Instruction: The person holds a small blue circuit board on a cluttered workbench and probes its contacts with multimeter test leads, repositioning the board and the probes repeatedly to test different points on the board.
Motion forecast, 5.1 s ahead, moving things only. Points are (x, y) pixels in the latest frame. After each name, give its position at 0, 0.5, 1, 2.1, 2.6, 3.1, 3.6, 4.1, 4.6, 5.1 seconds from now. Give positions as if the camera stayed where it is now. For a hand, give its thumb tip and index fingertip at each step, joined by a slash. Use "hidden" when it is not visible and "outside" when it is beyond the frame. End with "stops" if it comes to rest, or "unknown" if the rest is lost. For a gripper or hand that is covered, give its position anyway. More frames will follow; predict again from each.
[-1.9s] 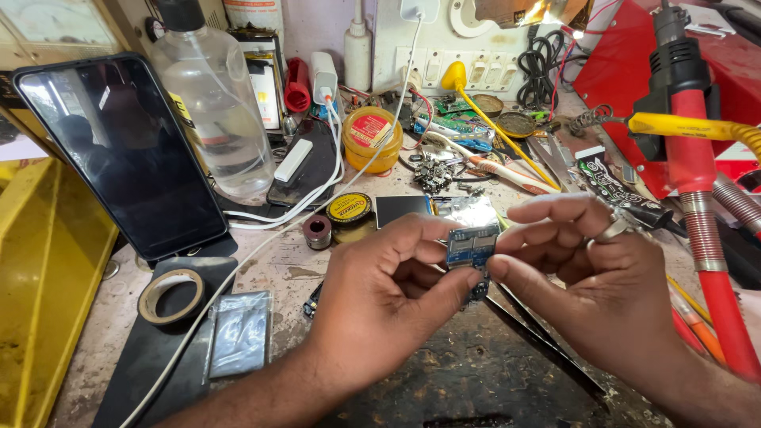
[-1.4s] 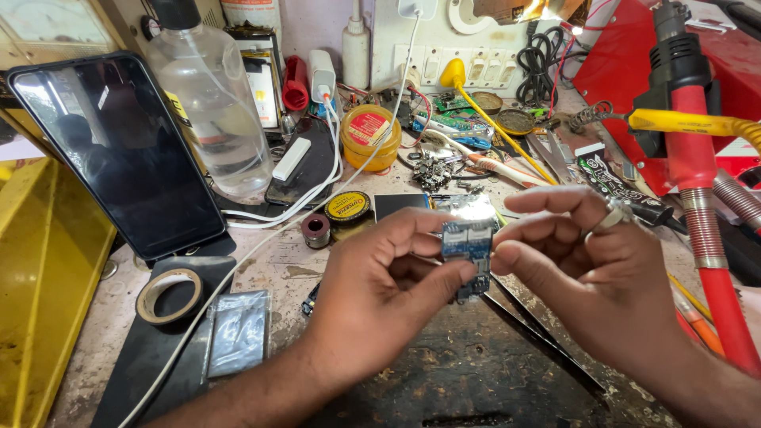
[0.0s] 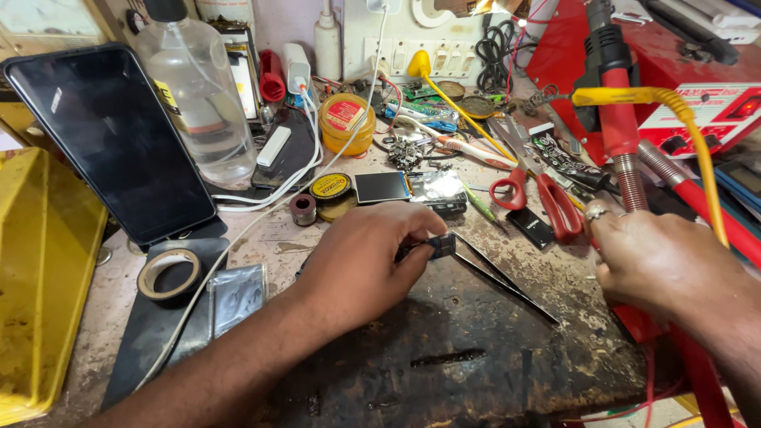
small blue circuit board: (438, 246) (433, 279) (418, 278) (426, 281) stops
red test probe with lead: hidden (608, 263) (613, 270) (627, 221) (504, 232) (482, 269) (241, 173) (184, 93) (341, 228) (345, 220)
orange test probe with indicator light: hidden hidden hidden (608, 332) (515, 326) (607, 340) (698, 354) (664, 375) (620, 402) (539, 300)
left hand: (427, 254)/(435, 234) (424, 305)/(417, 286) (417, 309)/(422, 218) (476, 289)/(491, 213) (448, 284)/(516, 248) (427, 240)/(449, 204) (243, 94)/(288, 111) (72, 26)/(228, 59) (381, 236)/(392, 243) (390, 259)/(396, 256)
right hand: (615, 265)/(613, 231) (614, 276)/(631, 262) (616, 285)/(623, 260) (647, 273)/(661, 242) (524, 280)/(515, 265) (504, 327)/(486, 252) (655, 287)/(635, 264) (704, 315)/(711, 301) (567, 377)/(573, 327) (519, 273)/(511, 250)

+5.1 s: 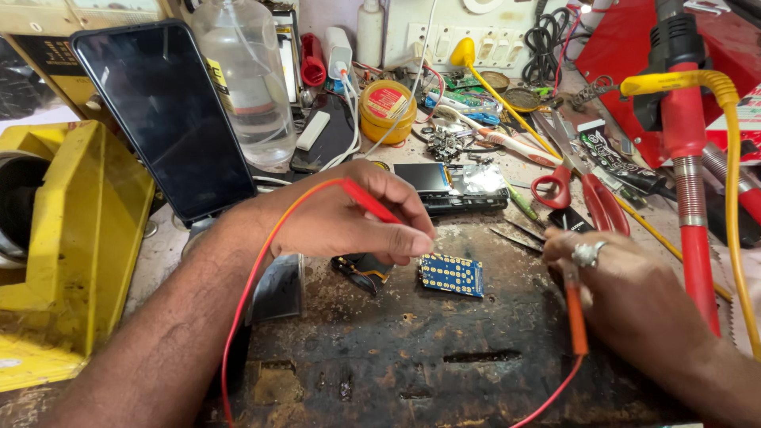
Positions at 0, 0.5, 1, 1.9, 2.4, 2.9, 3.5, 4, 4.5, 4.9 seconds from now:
small blue circuit board: (451, 275) (444, 265) (451, 260) (449, 255) (446, 260) (447, 260) (447, 257) (459, 257) stops
red test probe with lead: (380, 210) (381, 198) (384, 214) (364, 213) (374, 229) (375, 236) (373, 227) (380, 234) (383, 241) (377, 243)
orange test probe with indicator light: (574, 307) (501, 293) (500, 280) (560, 261) (516, 285) (516, 290) (511, 282) (573, 237) (574, 242) (565, 245)
left hand: (423, 253)/(428, 250) (421, 238)/(420, 226) (426, 242)/(416, 242) (409, 242)/(403, 245) (414, 257)/(403, 247) (415, 261)/(403, 254) (413, 255)/(401, 252) (417, 264)/(403, 255) stops
right hand: (554, 277)/(548, 252) (462, 289)/(462, 252) (478, 286)/(468, 243) (499, 255)/(484, 237) (470, 289)/(464, 259) (467, 291)/(463, 261) (463, 289)/(459, 254) (521, 228)/(499, 218) (525, 266)/(515, 251) (514, 258)/(509, 251)

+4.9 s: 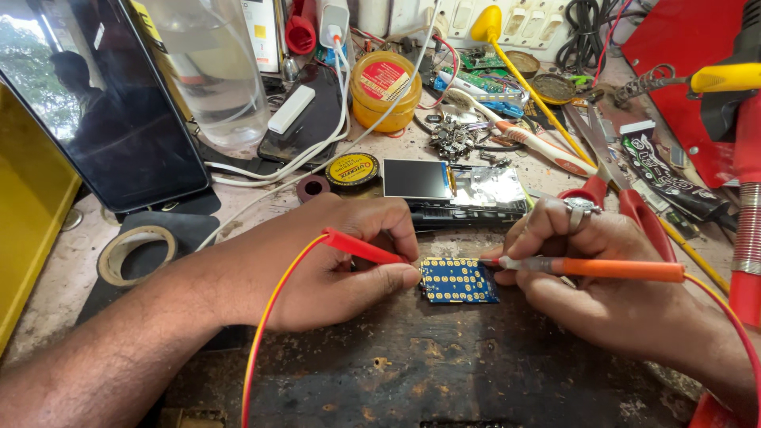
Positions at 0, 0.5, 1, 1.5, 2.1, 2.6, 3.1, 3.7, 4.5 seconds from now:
red test probe with lead: (365, 250) (371, 252) (365, 258) (363, 261) (366, 267) stops
orange test probe with indicator light: (589, 267) (583, 239) (593, 262) (586, 269) (594, 304) (590, 289) (590, 289) (593, 273) (592, 274)
right hand: (526, 275)/(521, 266) (514, 259)/(515, 245) (529, 273)/(519, 260) (518, 280)/(512, 267) (522, 296)/(526, 283) (515, 289)/(520, 274) (518, 285)/(518, 270) (527, 282)/(527, 274) (522, 283)/(518, 278)

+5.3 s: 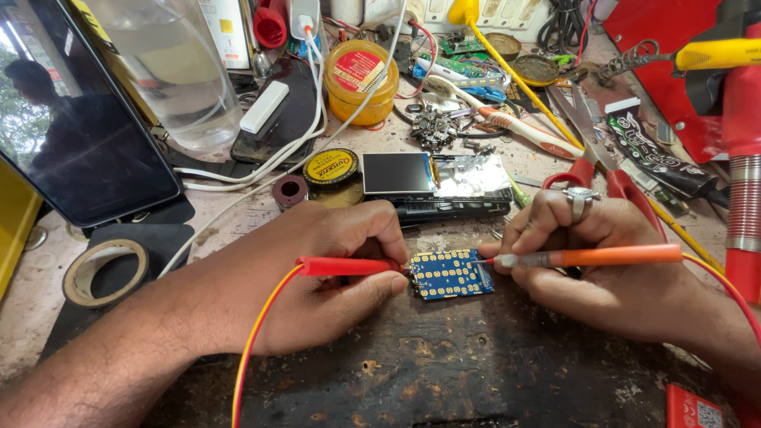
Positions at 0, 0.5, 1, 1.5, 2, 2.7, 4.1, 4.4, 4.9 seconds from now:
right hand: (520, 272)/(519, 268) (519, 271)/(521, 267) (522, 275)/(522, 264) (525, 284)/(514, 275) (527, 287)/(515, 279) (533, 286)/(534, 278) (526, 290)/(530, 281) (530, 296)/(530, 286) (524, 291)/(528, 276)

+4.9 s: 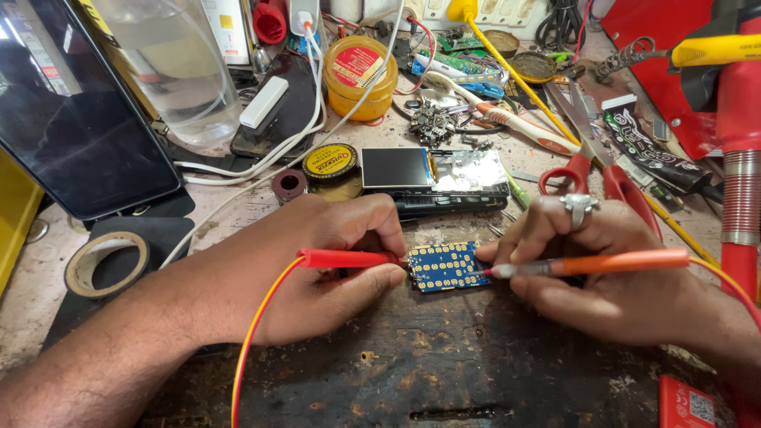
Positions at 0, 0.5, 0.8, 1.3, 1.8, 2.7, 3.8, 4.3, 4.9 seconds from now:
orange test probe with indicator light: (589, 264) (577, 260) (575, 260) (571, 256) (565, 258) (564, 252) (564, 255) (566, 259) (572, 256)
right hand: (521, 286)/(525, 272) (511, 271)/(517, 257) (511, 272)/(514, 261) (501, 262)/(505, 249) (499, 261)/(502, 248) (498, 262)/(497, 249) (502, 262)/(497, 250) (509, 268)/(502, 259) (512, 270)/(512, 256)

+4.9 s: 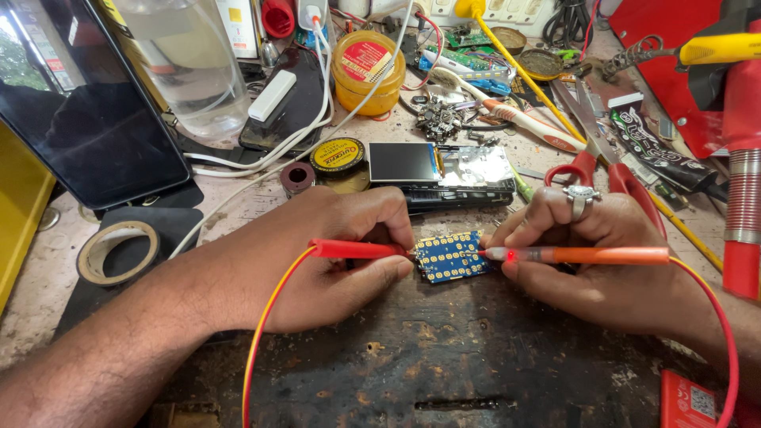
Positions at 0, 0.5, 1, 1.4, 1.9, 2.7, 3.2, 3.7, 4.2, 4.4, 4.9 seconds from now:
orange test probe with indicator light: (575, 254) (577, 253) (582, 253) (581, 253) (582, 255) (586, 257) (585, 259) (581, 261) (582, 265) (579, 272) (590, 286)
right hand: (515, 267)/(515, 254) (513, 266)/(513, 254) (517, 268)/(534, 256) (519, 269)/(525, 258) (519, 271)/(522, 262) (522, 276)/(527, 268) (519, 278)/(527, 268) (518, 277)/(525, 270) (514, 278)/(525, 263) (509, 280)/(520, 261) (518, 294)/(527, 274)

